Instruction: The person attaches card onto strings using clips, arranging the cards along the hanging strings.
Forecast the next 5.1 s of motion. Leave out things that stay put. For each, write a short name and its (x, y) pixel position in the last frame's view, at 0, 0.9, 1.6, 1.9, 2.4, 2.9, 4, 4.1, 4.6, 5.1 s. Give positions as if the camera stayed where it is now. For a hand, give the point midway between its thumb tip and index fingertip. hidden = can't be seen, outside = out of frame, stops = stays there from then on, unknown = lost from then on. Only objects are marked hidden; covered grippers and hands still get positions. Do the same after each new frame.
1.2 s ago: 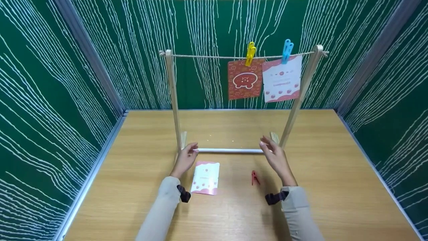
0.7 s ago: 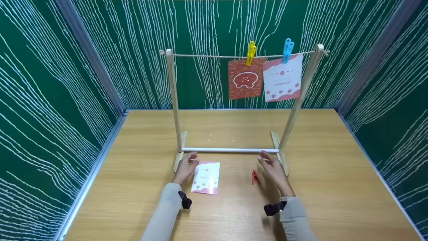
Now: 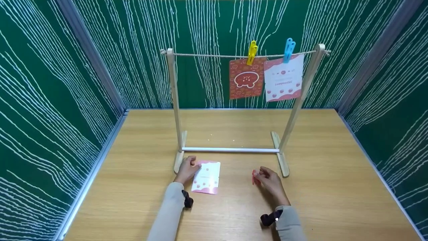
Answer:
pink and white card: (206, 177) (206, 177) (206, 177) (206, 177) (206, 178) (205, 179) (203, 177) (203, 177) (199, 178) (196, 176)

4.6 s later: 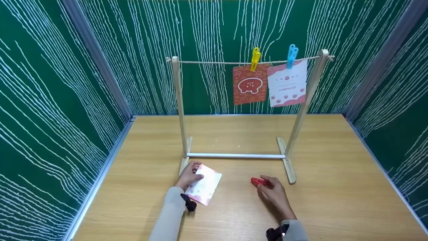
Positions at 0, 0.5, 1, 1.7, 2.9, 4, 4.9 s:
pink and white card: (204, 184) (201, 182) (206, 171) (207, 156) (208, 122) (208, 92) (210, 85)
red clothespin: (259, 181) (259, 178) (255, 171) (243, 159) (229, 111) (226, 68) (219, 59)
left hand: (211, 169) (207, 165) (208, 155) (207, 145) (206, 112) (204, 81) (205, 72)
right hand: (269, 179) (269, 176) (265, 166) (253, 153) (241, 106) (239, 62) (232, 49)

